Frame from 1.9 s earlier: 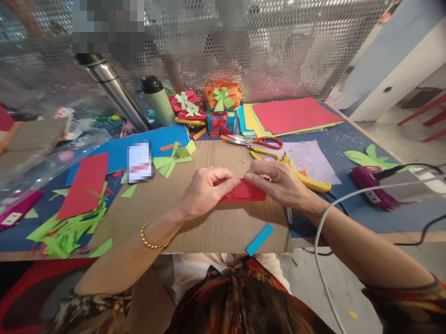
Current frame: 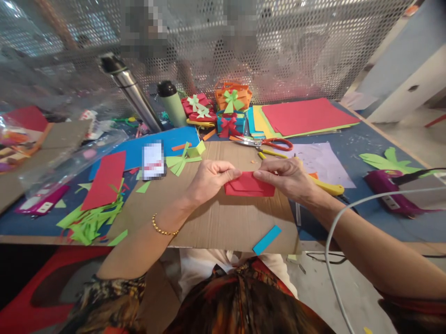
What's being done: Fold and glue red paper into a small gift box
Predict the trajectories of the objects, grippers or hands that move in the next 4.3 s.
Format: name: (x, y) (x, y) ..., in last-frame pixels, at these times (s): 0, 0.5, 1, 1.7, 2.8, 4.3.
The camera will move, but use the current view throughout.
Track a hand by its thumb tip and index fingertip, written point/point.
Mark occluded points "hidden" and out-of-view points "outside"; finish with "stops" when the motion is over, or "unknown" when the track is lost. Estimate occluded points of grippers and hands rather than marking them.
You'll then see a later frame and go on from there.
left hand: (252, 171)/(237, 184) (247, 180)/(239, 190) (241, 169)/(236, 178) (244, 174)/(240, 183) stops
right hand: (249, 172)/(265, 186) (242, 183)/(262, 192) unknown

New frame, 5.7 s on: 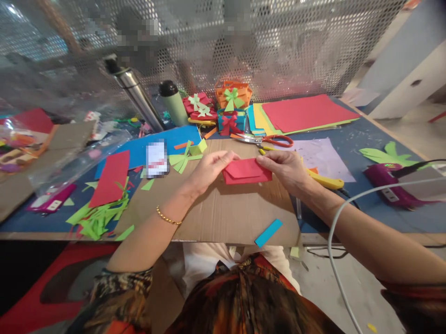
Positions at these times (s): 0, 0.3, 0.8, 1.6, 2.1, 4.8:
small folded red paper box: (247, 171) (251, 170) (249, 170) (251, 163) (240, 161) (233, 163)
small blue paper strip: (268, 232) (268, 232) (268, 232) (268, 232) (268, 232) (261, 238)
left hand: (241, 153)/(234, 169) (243, 158)/(232, 169) (243, 157)/(232, 169) (237, 154)/(232, 163) (224, 156)/(222, 163) unknown
right hand: (252, 157)/(260, 171) (255, 155)/(261, 168) (253, 155)/(263, 168) (255, 149)/(267, 162) (278, 127)/(266, 143) (268, 242)/(264, 236)

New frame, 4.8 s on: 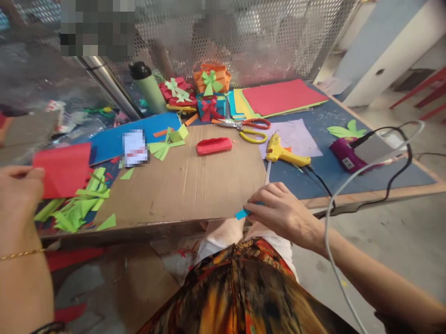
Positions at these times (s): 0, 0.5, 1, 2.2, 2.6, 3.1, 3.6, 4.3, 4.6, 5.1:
long red paper rectangle: hidden outside outside (214, 176) (213, 175) (215, 172) (215, 171) (218, 169) (222, 168) (224, 165)
small blue paper strip: (243, 213) (235, 171) hidden (110, 176) stops
right hand: (247, 215)/(245, 211) (244, 175)/(237, 179) (157, 177)/(145, 174) (234, 185)/(231, 185) (237, 182)/(233, 183) (241, 168)/(244, 173) (240, 165)/(245, 168) (239, 161)/(246, 163) (242, 166)/(243, 170) (224, 189)/(228, 177)

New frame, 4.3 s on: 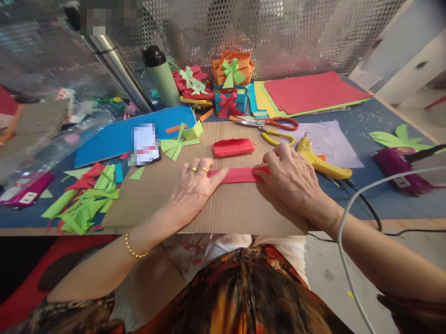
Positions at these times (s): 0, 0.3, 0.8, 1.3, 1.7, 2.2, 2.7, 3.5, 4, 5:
left hand: (205, 175)/(223, 165) (212, 182)/(236, 174) (211, 183)/(236, 176) (208, 184)/(232, 174) (214, 186)/(234, 175) (197, 197)/(207, 183) (212, 192)/(217, 179) (253, 214)/(234, 190) (251, 211)/(235, 190) (250, 215)/(258, 181)
right hand: (261, 167)/(267, 168) (263, 172)/(263, 176) (241, 197)/(246, 184) (266, 192)/(268, 196) (243, 195)/(245, 195) (243, 198)/(241, 195) (244, 199)/(244, 199) (282, 196)/(271, 200) (263, 199)/(258, 202) (259, 193)/(261, 196)

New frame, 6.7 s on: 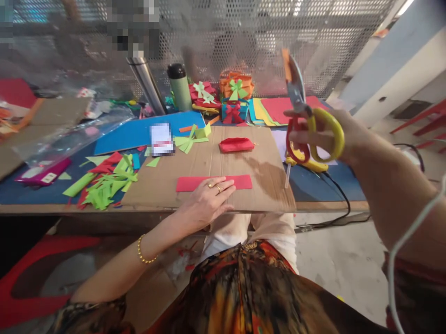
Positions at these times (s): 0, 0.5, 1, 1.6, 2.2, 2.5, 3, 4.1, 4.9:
long red paper rectangle: (213, 182) (238, 185) (226, 181) (226, 181) (240, 184) (242, 183) (246, 187) (244, 188) (242, 188)
red and yellow handled scissors: (305, 116) (335, 219) (340, 229) (331, 226) (325, 223) (325, 222) (319, 226) (308, 227) (302, 221)
small orange paper scrap: (286, 65) (291, 190) (288, 192) hidden hidden hidden hidden hidden hidden
left hand: (231, 205)/(236, 189) (252, 210)/(257, 195) (300, 184)/(291, 172) (168, 141)/(161, 138) (258, 190)/(256, 180) (258, 190)/(256, 184) (263, 192)/(267, 192) (262, 193)/(268, 200) (260, 190)/(270, 201)
right hand: (288, 136)/(288, 129) (323, 229)/(320, 210) (324, 239)/(315, 224) unknown

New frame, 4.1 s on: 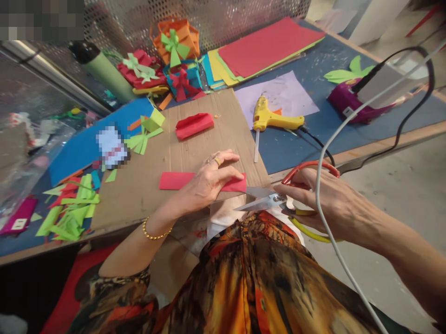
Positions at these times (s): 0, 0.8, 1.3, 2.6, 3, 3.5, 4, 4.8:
long red paper rectangle: (202, 182) (199, 183) (198, 182) (212, 184) (218, 186) (236, 185) (236, 186) (230, 187)
red and yellow handled scissors: (286, 200) (280, 195) (279, 195) (264, 195) (279, 201) (281, 197) (282, 202) (266, 198)
left hand: (232, 177)/(241, 181) (229, 174)/(243, 182) (224, 174)/(243, 181) (203, 181)/(220, 174) (224, 228)/(221, 183) (221, 188)/(237, 185) (221, 186)/(237, 183) (224, 188)/(239, 184)
right hand: (289, 199)/(271, 190) (284, 195)/(266, 186) (282, 193)/(267, 188) (269, 196)/(256, 189) (286, 200)/(266, 190) (281, 201)/(272, 181) (281, 203)/(272, 191) (275, 196)/(261, 190)

